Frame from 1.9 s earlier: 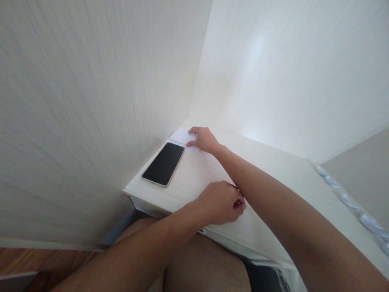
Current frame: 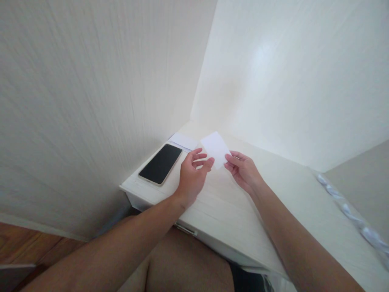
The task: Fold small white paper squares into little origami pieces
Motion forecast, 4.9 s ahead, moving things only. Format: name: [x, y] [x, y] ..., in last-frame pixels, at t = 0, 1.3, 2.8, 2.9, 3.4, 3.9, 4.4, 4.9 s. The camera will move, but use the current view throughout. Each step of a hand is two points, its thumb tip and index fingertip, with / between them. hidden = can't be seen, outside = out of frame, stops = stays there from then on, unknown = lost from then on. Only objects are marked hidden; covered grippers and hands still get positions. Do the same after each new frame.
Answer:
white paper square: [215, 149] [207, 167] [204, 178] [203, 179] [232, 226] outside hidden hidden
white paper square: hidden [203, 152] [188, 141] stops
left hand: [214, 156]/[204, 149] [224, 161]/[212, 146] [213, 173]/[213, 171] [211, 175]/[211, 173] [246, 226]/[241, 216] unknown
right hand: [224, 153]/[227, 152] [217, 169]/[208, 163] [204, 133]/[206, 132] [207, 142]/[208, 141] [257, 252]/[246, 237] unknown

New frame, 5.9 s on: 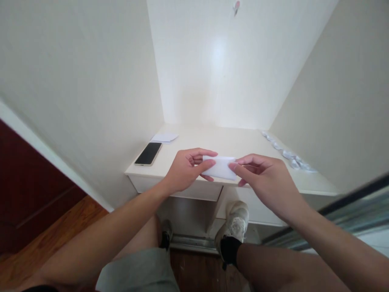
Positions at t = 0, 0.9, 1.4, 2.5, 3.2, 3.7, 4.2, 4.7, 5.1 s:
white paper square: [219, 167] [202, 152] [200, 154] [200, 155] [201, 157] [202, 158] [201, 158] [201, 160] [201, 156]
left hand: [219, 162]/[218, 156] [199, 148]/[199, 147] [197, 150]/[197, 147] [197, 150]/[197, 150] [199, 151]/[199, 152] [199, 152]/[200, 152] [199, 152]/[198, 152] [202, 152]/[202, 150] [201, 150]/[199, 146]
right hand: [227, 164]/[231, 168] [208, 151]/[206, 148] [207, 155]/[205, 149] [207, 154]/[207, 152] [206, 155]/[204, 155] [205, 155]/[203, 155] [205, 156]/[203, 155] [202, 156]/[201, 157] [203, 153]/[204, 156]

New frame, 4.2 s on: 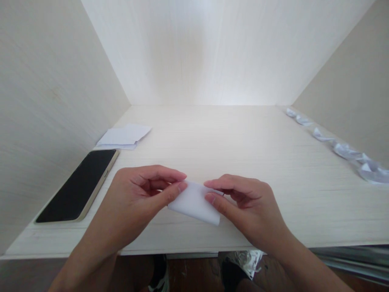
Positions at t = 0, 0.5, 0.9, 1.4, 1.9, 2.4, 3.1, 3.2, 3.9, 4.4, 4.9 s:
white paper square: [195, 202] [196, 209] [194, 198] [195, 203] [198, 217] [210, 233] [236, 232] [235, 229] [229, 213] [216, 235] [226, 233]
left hand: [188, 183]/[187, 181] [196, 185]/[196, 174] [194, 180]/[187, 164] [193, 187]/[188, 168] [198, 200]/[194, 184] [211, 217]/[209, 188] [224, 250]/[223, 199] [225, 249]/[223, 193] [217, 218]/[221, 220] [213, 208]/[202, 228] [218, 229]/[203, 252]
right hand: [205, 193]/[199, 188] [197, 194]/[195, 196] [199, 189]/[201, 194] [200, 191]/[199, 199] [202, 194]/[200, 210] [215, 207]/[214, 223] [240, 197]/[250, 218] [235, 197]/[246, 212] [226, 192]/[219, 204] [224, 221]/[236, 246] [232, 211]/[252, 251]

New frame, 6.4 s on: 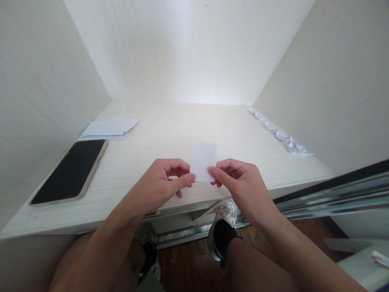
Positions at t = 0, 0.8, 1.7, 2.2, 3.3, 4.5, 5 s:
white paper square: [204, 162] [199, 170] [204, 165] [211, 163] [208, 176] [206, 183] [205, 183]
left hand: [202, 180]/[194, 181] [200, 177]/[192, 167] [202, 169]/[193, 154] [201, 169]/[204, 170] [203, 171]/[204, 166] [204, 176]/[205, 171] [205, 179]/[206, 171]
right hand: [204, 167]/[210, 174] [212, 178]/[204, 186] [211, 174]/[213, 181] [216, 164]/[221, 178] [214, 169]/[216, 161] [209, 176]/[206, 175] [208, 178]/[202, 179]

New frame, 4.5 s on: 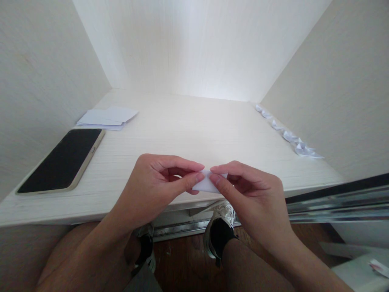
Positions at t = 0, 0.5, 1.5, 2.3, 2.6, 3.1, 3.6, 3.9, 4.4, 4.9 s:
white paper square: [207, 182] [206, 183] [203, 187] [214, 172] [212, 172] [212, 173] [209, 174] [209, 173] [209, 170] [212, 167]
left hand: [205, 175]/[207, 170] [206, 178]/[208, 169] [204, 180]/[205, 160] [208, 176]/[209, 175] [205, 171]/[205, 176] [210, 173]/[202, 155] [210, 173]/[208, 158] [213, 171]/[207, 150] [220, 179]/[209, 151] [219, 181]/[201, 140]
right hand: [211, 175]/[208, 174] [210, 177]/[203, 178] [204, 180]/[205, 189] [222, 168]/[220, 173] [220, 167]/[216, 173] [215, 167]/[213, 176] [213, 167]/[213, 179] [214, 167]/[213, 177] [214, 165]/[213, 177] [217, 161]/[216, 170]

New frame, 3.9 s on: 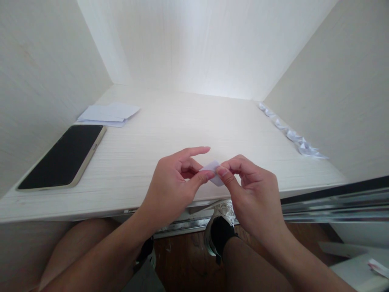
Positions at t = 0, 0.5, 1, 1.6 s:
white paper square: [213, 172] [213, 170] [216, 166] [224, 160]
left hand: [218, 171]/[212, 149] [224, 178]/[213, 149] [223, 180]/[204, 138] [219, 171]/[219, 179]
right hand: [218, 166]/[217, 177] [218, 164]/[218, 176] [222, 160]/[221, 170] [227, 154]/[231, 162]

